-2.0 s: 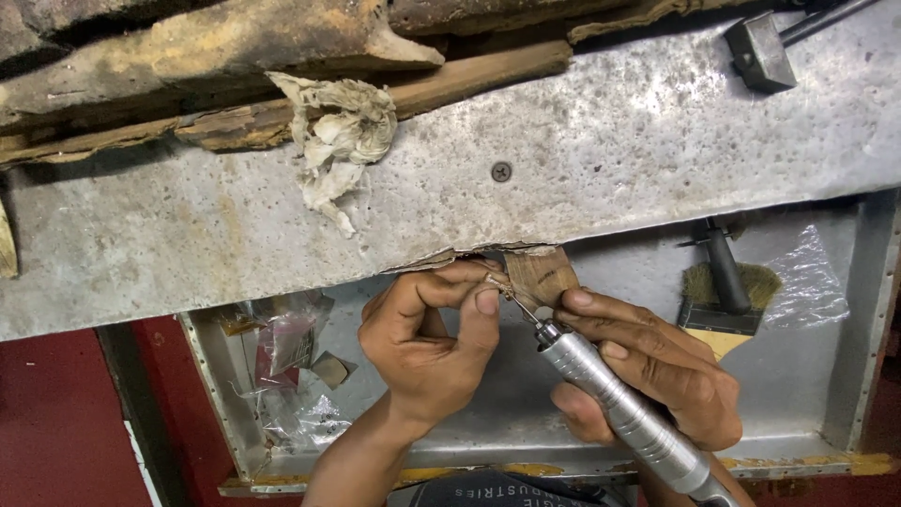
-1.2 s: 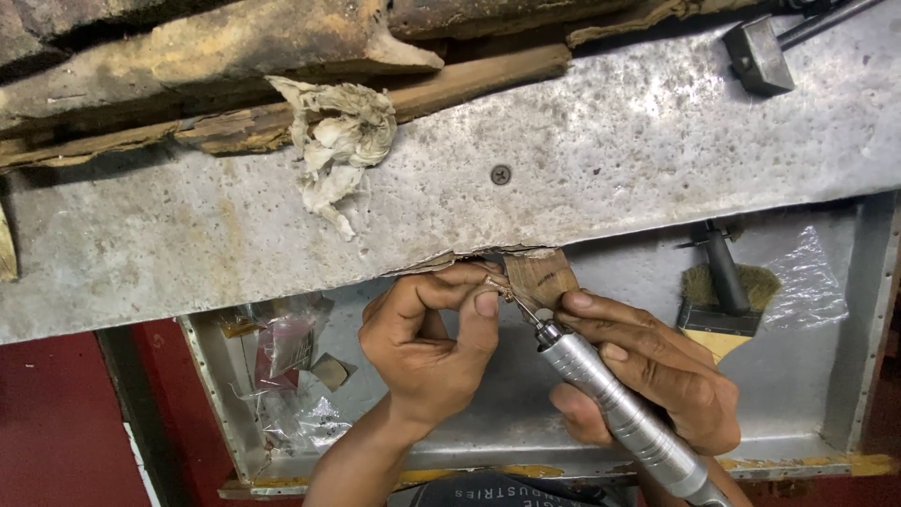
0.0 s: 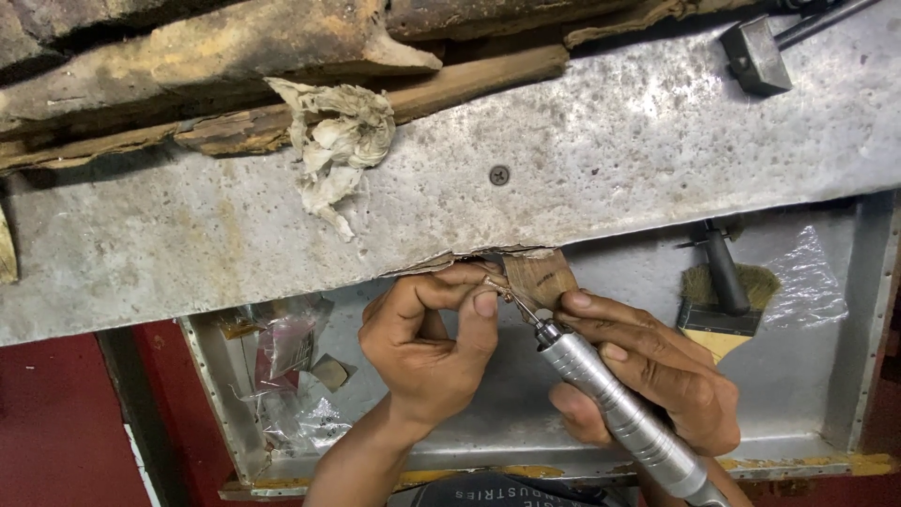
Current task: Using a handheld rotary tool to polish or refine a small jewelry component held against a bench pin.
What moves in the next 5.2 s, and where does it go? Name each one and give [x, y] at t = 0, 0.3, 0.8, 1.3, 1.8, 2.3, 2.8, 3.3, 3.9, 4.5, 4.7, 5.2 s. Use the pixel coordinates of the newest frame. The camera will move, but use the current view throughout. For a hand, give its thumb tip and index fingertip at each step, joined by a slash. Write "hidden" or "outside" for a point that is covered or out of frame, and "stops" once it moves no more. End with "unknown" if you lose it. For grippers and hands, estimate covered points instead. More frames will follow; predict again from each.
silver rotary tool handpiece: [617, 408] [616, 408] [615, 409] [615, 407] [616, 406] [616, 407] [655, 414] [721, 494] outside outside outside outside
small gold jewelry piece: [497, 287] [496, 287] [496, 288] [496, 288] [497, 286] [497, 286] [499, 296] [557, 448] [590, 482] [594, 484] [594, 481] [586, 474]
left hand: [484, 296]/[467, 299] [484, 295]/[467, 298] [484, 297]/[467, 299] [484, 295]/[467, 301] [484, 296]/[467, 299] [484, 296]/[467, 299] [481, 300]/[471, 312] [533, 453]/[516, 458] [583, 502]/[568, 450] [603, 503]/[567, 467] [602, 496]/[566, 464] [597, 488]/[559, 457]
right hand: [554, 403]/[602, 349] [554, 403]/[604, 353] [556, 401]/[598, 349] [555, 401]/[596, 351] [555, 407]/[598, 346] [555, 404]/[598, 347] [621, 443]/[642, 359] [587, 471]/[682, 446] [605, 475]/outside [608, 475]/outside [604, 468]/[690, 504] [603, 467]/[683, 497]

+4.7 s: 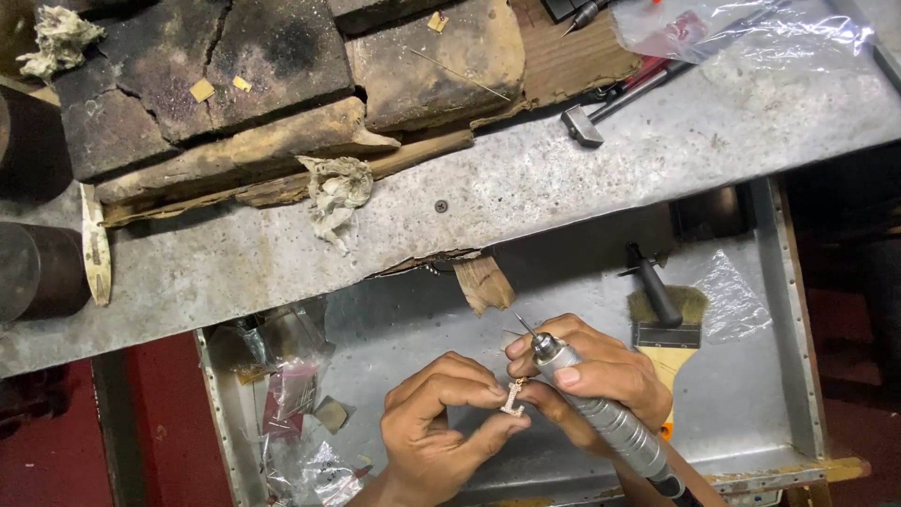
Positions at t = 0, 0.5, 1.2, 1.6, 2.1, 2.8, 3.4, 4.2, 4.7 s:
silver rotary tool handpiece: [600, 408] [597, 406] [559, 382] [542, 369] [546, 373] [550, 371] [544, 362] [551, 369] [553, 365]
small gold jewelry piece: [514, 397] [509, 394] [436, 297] [454, 308] [454, 293] [456, 283] [457, 280] [460, 304] [460, 299]
left hand: [525, 416]/[499, 395] [523, 412]/[495, 392] [441, 315]/[424, 302] [457, 325]/[444, 304] [455, 317]/[446, 296] [454, 306]/[442, 288] [455, 300]/[445, 283] [461, 326]/[446, 309] [463, 322]/[449, 309]
right hand: [523, 391]/[559, 380] [521, 389]/[556, 379] [529, 382]/[533, 334] [503, 382]/[523, 324] [503, 382]/[532, 332] [506, 378]/[529, 323] [497, 368]/[526, 319] [505, 374]/[529, 325] [507, 369]/[528, 322]

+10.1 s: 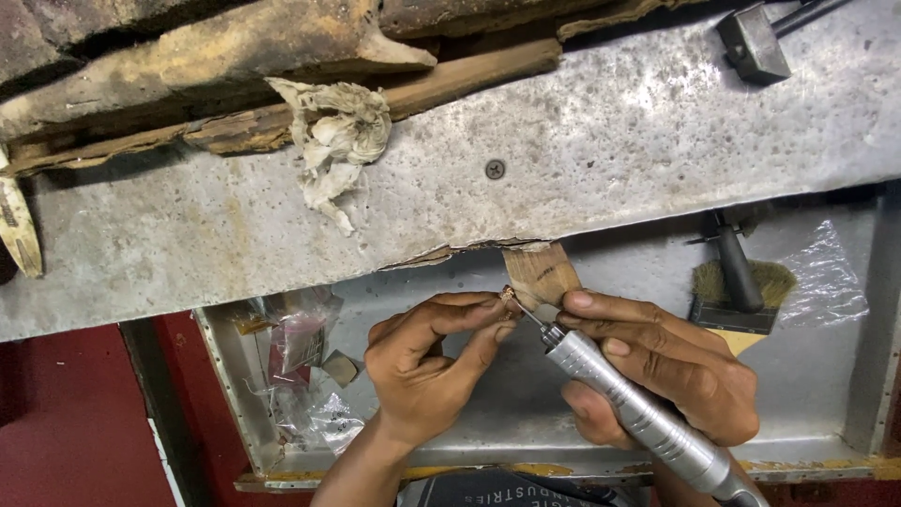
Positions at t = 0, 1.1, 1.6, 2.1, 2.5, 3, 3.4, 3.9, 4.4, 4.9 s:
silver rotary tool handpiece: [635, 406] [635, 405] [634, 405] [635, 404] [635, 405] [637, 405] [635, 405] [635, 405] [635, 405] [675, 423]
small gold jewelry piece: [507, 296] [507, 296] [508, 297] [507, 296] [509, 297] [507, 298] [508, 296] [508, 296] [508, 295] [501, 350]
left hand: [506, 329]/[493, 312] [506, 326]/[496, 309] [507, 326]/[495, 310] [509, 327]/[493, 311] [507, 327]/[495, 311] [507, 327]/[490, 319] [510, 326]/[495, 313] [507, 326]/[495, 309] [509, 325]/[496, 310] [486, 356]/[497, 326]
right hand: [567, 393]/[607, 350] [569, 393]/[607, 350] [567, 393]/[605, 348] [570, 395]/[608, 350] [568, 394]/[606, 349] [570, 397]/[604, 345] [566, 397]/[604, 349] [565, 394]/[608, 348] [571, 393]/[605, 346] [590, 434]/[628, 383]

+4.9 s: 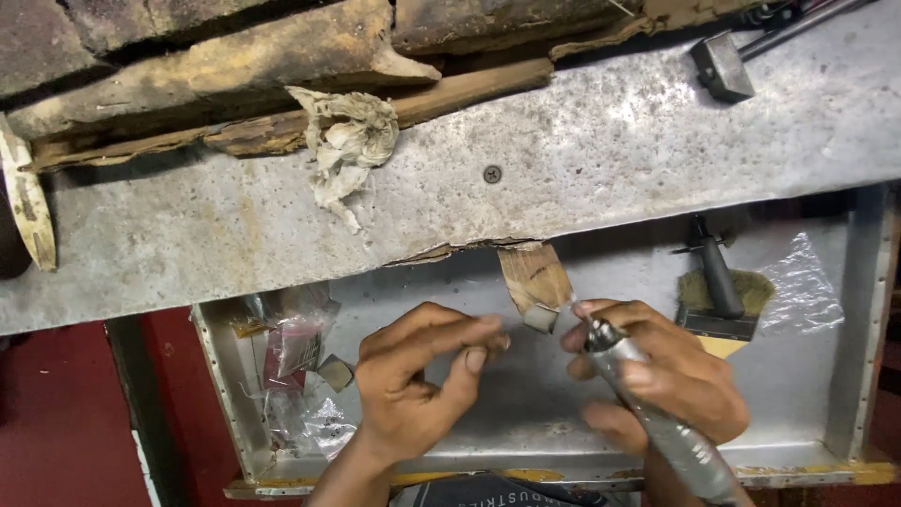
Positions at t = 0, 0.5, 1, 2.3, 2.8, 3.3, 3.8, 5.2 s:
silver rotary tool handpiece: [659, 408] [675, 445] [674, 433] [620, 399] [619, 393] stops
small gold jewelry piece: [497, 342] [563, 402] [500, 301] [505, 265] stops
left hand: [483, 348]/[494, 320] [573, 433]/[535, 396] [494, 310]/[485, 289] [495, 287]/[488, 276] [493, 287]/[486, 285] [496, 282]/[489, 282] stops
right hand: [581, 423]/[615, 370] [582, 407]/[628, 409] [642, 484]/[628, 365] [564, 388]/[599, 336] [558, 381]/[597, 333] [555, 377]/[598, 336] stops

